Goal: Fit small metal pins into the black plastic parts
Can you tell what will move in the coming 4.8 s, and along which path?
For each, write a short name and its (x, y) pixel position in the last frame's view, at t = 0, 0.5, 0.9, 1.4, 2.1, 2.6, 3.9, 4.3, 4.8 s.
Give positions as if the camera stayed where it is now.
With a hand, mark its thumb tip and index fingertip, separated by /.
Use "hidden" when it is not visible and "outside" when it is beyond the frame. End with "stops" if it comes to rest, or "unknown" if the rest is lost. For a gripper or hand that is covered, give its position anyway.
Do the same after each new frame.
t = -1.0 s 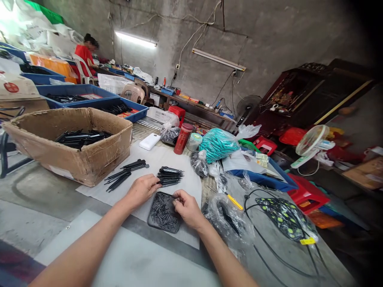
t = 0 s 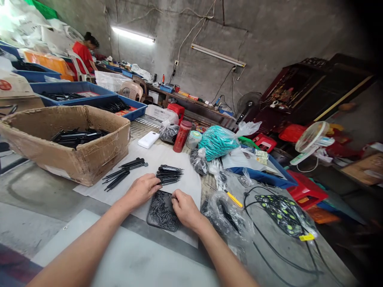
black plastic part: (159, 185) (167, 189) (170, 190) (171, 190) (172, 193) (173, 193) hidden hidden hidden
black plastic part: hidden hidden hidden hidden hidden hidden (142, 161) (144, 166) (146, 170)
left hand: (161, 186)/(160, 188) (167, 191)/(165, 195) (168, 193)/(165, 198) (168, 193)/(165, 199) (169, 194)/(164, 201) (169, 196)/(165, 202) (141, 164)/(140, 167) (139, 167)/(140, 168) (142, 169)/(142, 172)
right hand: (175, 199)/(170, 201) (179, 189)/(179, 192) (178, 183)/(178, 188) (178, 185)/(178, 191) (178, 189)/(178, 195) (181, 189)/(182, 196) (186, 190)/(182, 196) (186, 190)/(183, 195) (176, 197)/(172, 197)

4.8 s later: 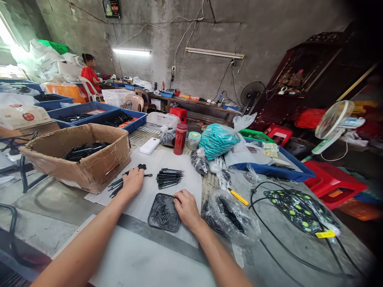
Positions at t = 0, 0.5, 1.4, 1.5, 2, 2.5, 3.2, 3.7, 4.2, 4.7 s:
black plastic part: (147, 175) (153, 179) (155, 184) (161, 187) (172, 193) (173, 195) (172, 195) (171, 182) (167, 181) hidden
left hand: (142, 174)/(143, 177) (150, 179)/(151, 182) (158, 182)/(160, 185) (162, 186)/(166, 185) (170, 196)/(172, 198) (169, 198)/(171, 202) (170, 197)/(171, 201) (166, 186)/(168, 191) (166, 185)/(166, 185) (124, 189)/(122, 189)
right hand: (176, 199)/(172, 199) (175, 202)/(173, 203) (177, 192)/(177, 192) (177, 190)/(177, 192) (179, 188)/(179, 192) (177, 192)/(177, 196) (177, 193)/(178, 198) (186, 187)/(184, 193) (185, 190)/(182, 196) (185, 192)/(182, 196)

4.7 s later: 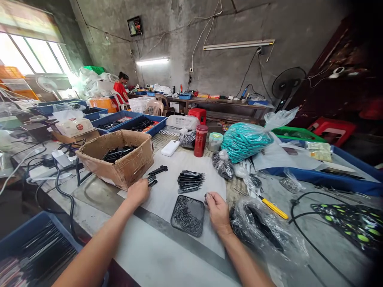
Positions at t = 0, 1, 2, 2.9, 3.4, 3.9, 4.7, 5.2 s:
black plastic part: (151, 183) (167, 190) (174, 190) (177, 190) (175, 188) (180, 189) (188, 195) (189, 194)
left hand: (148, 187)/(147, 188) (166, 190)/(164, 191) (175, 188)/(173, 187) (178, 191)/(179, 191) (175, 185)/(177, 186) (178, 190)/(183, 185) (185, 197)/(189, 199) (185, 197)/(190, 197)
right hand: (207, 195)/(204, 198) (195, 200)/(192, 201) (196, 199)/(194, 200) (189, 202)/(189, 204) (191, 202)/(190, 204) (193, 197)/(189, 193) (194, 190)/(195, 195) (194, 192)/(194, 197)

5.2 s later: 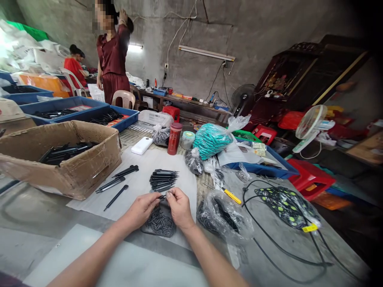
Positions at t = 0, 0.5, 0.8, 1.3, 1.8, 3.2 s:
black plastic part: (162, 196) (165, 182) (167, 176) hidden hidden hidden
black plastic part: (116, 198) (116, 198) (116, 198) (121, 191) (132, 196) (161, 192)
right hand: (168, 193)/(168, 198) (178, 187)/(175, 192) (178, 188)/(175, 193) (178, 189)/(175, 193) (168, 198)/(164, 200) (168, 196)/(165, 195)

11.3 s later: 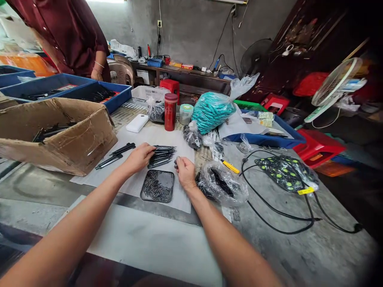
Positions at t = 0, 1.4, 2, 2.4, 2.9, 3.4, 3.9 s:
black plastic part: hidden hidden (118, 163) (142, 166) stops
left hand: (153, 152)/(157, 151) (135, 156)/(138, 155) (118, 164)/(116, 166) (139, 168)/(137, 169) (143, 167)/(140, 167) (147, 165)/(145, 165) (145, 165)/(146, 166)
right hand: (178, 157)/(175, 164) (176, 159)/(174, 166) (175, 160)/(174, 168) (167, 167)/(164, 169) (162, 177)/(160, 178) (163, 183)/(162, 187) (163, 178)/(161, 180)

